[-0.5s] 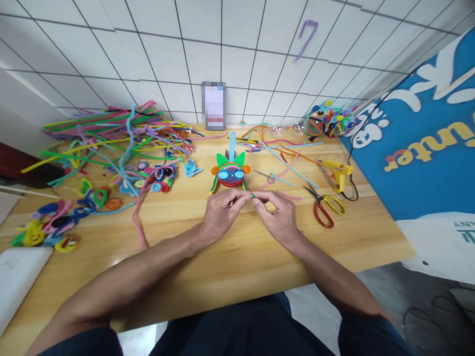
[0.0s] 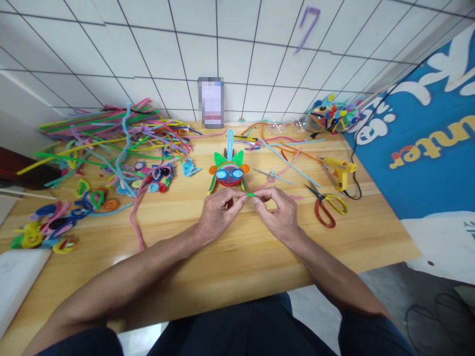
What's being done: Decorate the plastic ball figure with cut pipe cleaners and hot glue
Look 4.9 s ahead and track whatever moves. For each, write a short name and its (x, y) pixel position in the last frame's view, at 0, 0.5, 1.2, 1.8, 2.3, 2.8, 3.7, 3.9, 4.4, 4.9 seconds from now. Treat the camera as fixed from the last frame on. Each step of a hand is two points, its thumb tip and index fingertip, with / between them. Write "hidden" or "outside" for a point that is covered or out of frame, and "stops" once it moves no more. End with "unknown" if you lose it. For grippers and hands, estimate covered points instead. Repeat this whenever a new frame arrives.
short green pipe cleaner piece: (250, 195) (250, 198) (251, 197) (229, 165) stops
left hand: (245, 197)/(246, 199) (247, 199)/(247, 199) (248, 199)/(249, 200) (214, 168)/(208, 160) (220, 166)/(213, 156) (225, 166)/(220, 158) (222, 166)/(223, 163) stops
right hand: (256, 198)/(254, 199) (256, 199)/(254, 201) (253, 198)/(255, 199) (241, 168)/(241, 170) (238, 166)/(237, 169) (242, 167)/(238, 166) (238, 174)/(233, 169) stops

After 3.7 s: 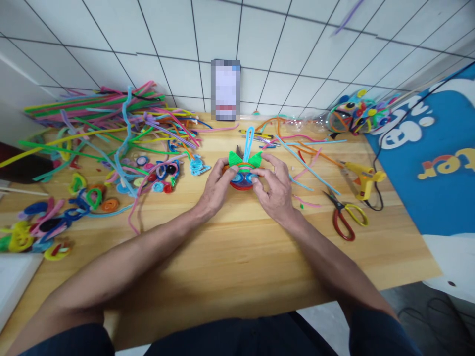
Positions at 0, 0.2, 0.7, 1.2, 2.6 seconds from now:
left hand: (237, 168)/(237, 164) (238, 168)/(237, 164) (240, 168)/(238, 165) (241, 170)/(238, 166) (243, 178)/(239, 184)

